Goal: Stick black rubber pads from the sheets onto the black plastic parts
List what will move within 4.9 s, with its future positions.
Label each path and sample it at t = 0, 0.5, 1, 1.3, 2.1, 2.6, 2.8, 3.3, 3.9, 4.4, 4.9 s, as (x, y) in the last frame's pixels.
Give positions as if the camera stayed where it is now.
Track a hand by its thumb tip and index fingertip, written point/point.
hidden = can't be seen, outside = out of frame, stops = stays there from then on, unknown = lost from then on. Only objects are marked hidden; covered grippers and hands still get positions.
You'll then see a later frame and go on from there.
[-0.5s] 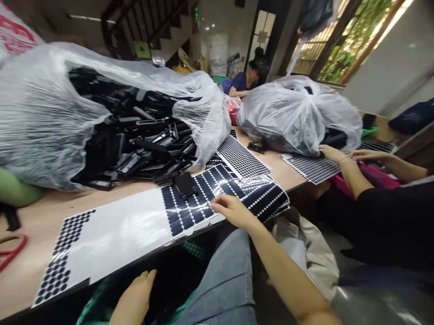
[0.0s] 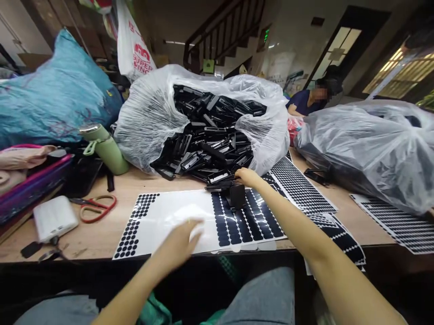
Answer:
black plastic part: (222, 181) (178, 214) (158, 245) (164, 227) (207, 242) (204, 244) (207, 239) (205, 238) (208, 240) (211, 244) (212, 246)
round black rubber pad: hidden hidden hidden (174, 186) (215, 239) (211, 242) (208, 239) (205, 238) (209, 240) (212, 244) (213, 245)
oblong black rubber pad: hidden hidden hidden hidden hidden hidden hidden hidden (222, 228) (223, 242) (224, 244)
left hand: (200, 233)/(206, 221) (173, 213)/(174, 216) (145, 240)/(148, 236) (152, 228)/(152, 222) (204, 236)/(202, 228) (201, 238)/(200, 229) (200, 236)/(198, 228) (196, 234)/(195, 229) (199, 235)/(199, 228) (202, 239)/(202, 231) (203, 240)/(203, 232)
right hand: (237, 181)/(235, 181) (194, 182)/(193, 184) (157, 200)/(155, 198) (174, 187)/(173, 191) (219, 237)/(219, 243) (215, 242)/(215, 248) (217, 228)/(220, 226) (223, 221)/(225, 219) (226, 232)/(231, 239) (229, 236)/(232, 242) (231, 238)/(233, 245)

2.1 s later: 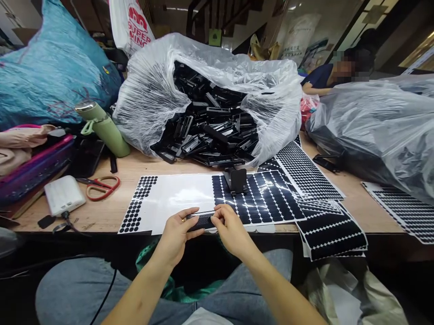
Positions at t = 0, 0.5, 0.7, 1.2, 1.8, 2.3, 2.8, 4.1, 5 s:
round black rubber pad: (211, 218) (207, 221) (205, 218) (201, 217) (204, 219) (207, 223) (208, 223) hidden hidden
oblong black rubber pad: hidden hidden hidden hidden (218, 209) (219, 221) (219, 223) hidden hidden
left hand: (200, 215)/(199, 208) (197, 217)/(196, 209) (196, 215)/(195, 208) (193, 213)/(193, 209) (195, 214)/(195, 208) (198, 218)/(198, 211) (198, 219)/(199, 212) (171, 145)/(170, 147) (102, 210)/(110, 207)
right hand: (215, 217)/(215, 223) (211, 221)/(211, 226) (214, 209)/(217, 207) (221, 202)/(223, 201) (222, 213)/(227, 219) (224, 216)/(228, 222) (227, 218)/(229, 225) (191, 224)/(194, 227) (145, 196)/(146, 197)

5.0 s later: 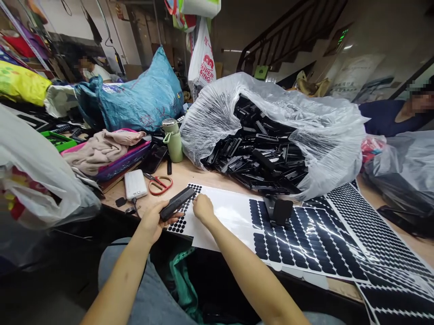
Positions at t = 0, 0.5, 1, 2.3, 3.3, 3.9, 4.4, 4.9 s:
black plastic part: (176, 204) (218, 225) (232, 228) (242, 234) (251, 239) (254, 241) (250, 264) hidden
oblong black rubber pad: hidden hidden hidden (249, 228) (255, 235) (256, 237) hidden hidden
left hand: (171, 202)/(176, 201) (215, 216)/(220, 220) (227, 221)/(229, 226) (239, 225)/(243, 230) (253, 230)/(253, 238) (254, 232)/(254, 241) (247, 248)/(246, 261) (206, 214)/(197, 196)
right hand: (197, 199)/(197, 200) (230, 219)/(229, 224) (248, 220)/(249, 220) (260, 233)/(259, 241) (261, 240)/(261, 248) (261, 240)/(261, 248) (257, 212)/(261, 210) (224, 195)/(220, 192)

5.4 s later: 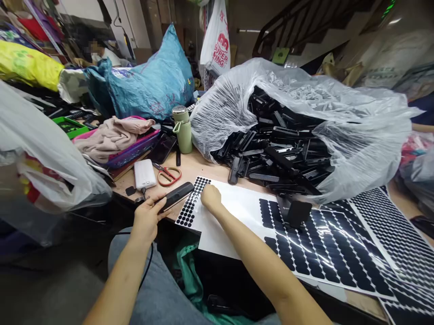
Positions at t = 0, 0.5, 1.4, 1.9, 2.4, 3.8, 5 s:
black plastic part: (176, 196) (213, 212) (244, 222) (256, 210) (278, 238) (278, 242) hidden
black plastic part: (234, 170) (234, 170) (234, 170) (234, 170) (234, 170) (234, 170) (218, 223)
oblong black rubber pad: hidden hidden (269, 222) (277, 223) (281, 235) hidden hidden
left hand: (167, 199)/(164, 195) (207, 208)/(210, 204) (231, 213)/(232, 210) (244, 206)/(247, 203) (275, 231)/(279, 227) (267, 234)/(268, 230) (221, 224)/(215, 215)
right hand: (204, 193)/(202, 194) (227, 209)/(227, 214) (275, 224)/(274, 224) (286, 225)/(283, 229) (290, 240)/(287, 247) (304, 238)/(312, 237) (209, 184)/(209, 185)

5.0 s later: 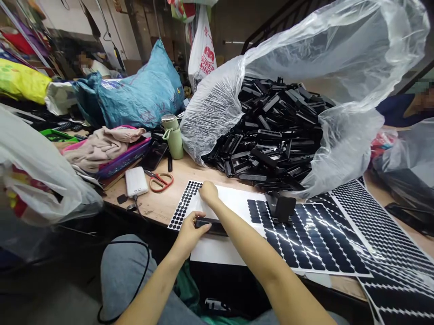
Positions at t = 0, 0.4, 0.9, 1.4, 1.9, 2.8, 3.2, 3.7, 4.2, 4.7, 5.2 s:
black plastic part: (211, 225) (215, 227) (214, 229) (219, 228) (232, 227) (226, 229) (225, 229) (226, 228) hidden hidden hidden
round black rubber pad: (200, 188) (219, 210) (223, 229) (225, 228) (238, 227) hidden hidden hidden hidden hidden hidden
oblong black rubber pad: hidden hidden hidden hidden (257, 218) (230, 224) (229, 225) (234, 225) hidden hidden hidden
left hand: (211, 224)/(206, 216) (216, 231)/(214, 219) (220, 234)/(216, 221) (223, 232)/(218, 220) (233, 232)/(229, 220) (232, 235)/(229, 221) (233, 234)/(229, 221) (232, 232)/(227, 219) (238, 282)/(239, 249) (217, 219)/(210, 211) (219, 222)/(216, 214)
right hand: (201, 187)/(201, 188) (220, 206)/(219, 209) (228, 226)/(228, 230) (244, 219)/(246, 218) (264, 220)/(263, 221) (236, 228)/(235, 232) (236, 227)/(235, 232) (237, 226)/(240, 227) (255, 173)/(251, 172) (207, 196)/(207, 190) (208, 187)/(207, 189)

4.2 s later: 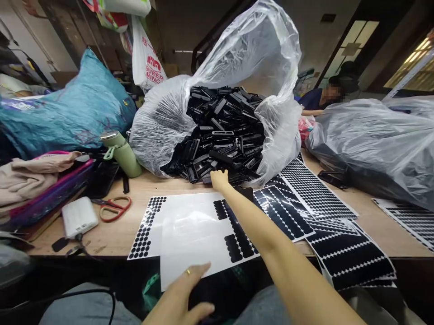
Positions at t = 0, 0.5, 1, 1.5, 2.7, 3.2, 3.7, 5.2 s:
black plastic part: hidden (180, 232) (182, 234) (183, 234) (202, 234) (203, 236) (203, 235) hidden
black plastic part: hidden (220, 198) (220, 198) (220, 198) (220, 198) (220, 198) (220, 198) (181, 234)
round black rubber pad: hidden hidden (167, 202) (190, 229) (204, 234) (204, 236) (205, 235) hidden
oblong black rubber pad: hidden hidden hidden hidden (223, 218) (215, 232) (215, 233) hidden
left hand: (204, 294)/(204, 258) (180, 234)/(175, 228) (184, 237)/(181, 228) (185, 238)/(183, 228) (199, 239)/(198, 227) (200, 242)/(200, 228) (201, 241)/(200, 228) (182, 236)/(179, 226)
right hand: (215, 176)/(211, 176) (171, 212)/(170, 206) (170, 202)/(170, 204) (194, 225)/(193, 230) (228, 217)/(228, 221) (220, 228)/(223, 233) (221, 229)/(223, 234) (166, 199)/(167, 198)

